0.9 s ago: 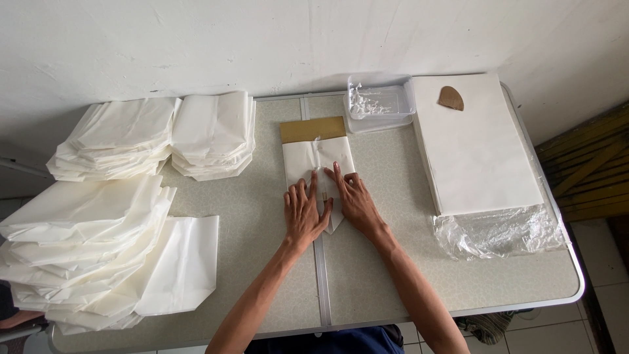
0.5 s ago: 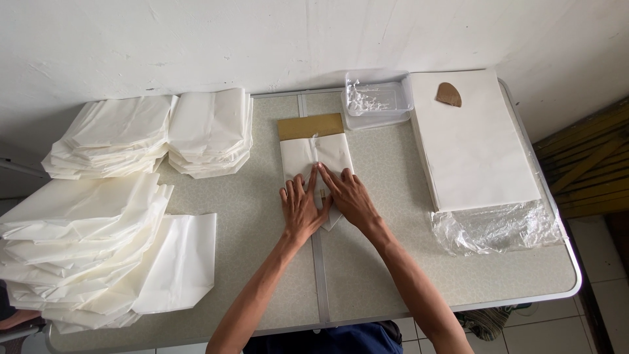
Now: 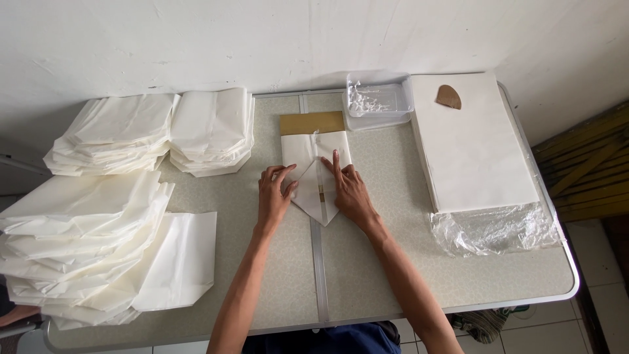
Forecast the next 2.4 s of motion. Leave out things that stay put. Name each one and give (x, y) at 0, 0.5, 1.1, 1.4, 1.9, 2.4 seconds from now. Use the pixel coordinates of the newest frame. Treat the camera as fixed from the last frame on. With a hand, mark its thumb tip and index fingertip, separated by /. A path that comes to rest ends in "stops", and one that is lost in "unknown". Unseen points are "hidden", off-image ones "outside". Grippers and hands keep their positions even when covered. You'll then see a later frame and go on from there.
left hand: (297, 181)/(296, 166) (313, 194)/(313, 187) (326, 215)/(318, 177) (331, 227)/(317, 176) (315, 193)/(312, 175) (315, 191)/(313, 173)
right hand: (345, 192)/(335, 152) (341, 193)/(346, 152) (329, 208)/(339, 157) (324, 218)/(336, 160) (339, 182)/(338, 159) (346, 121)/(361, 94)

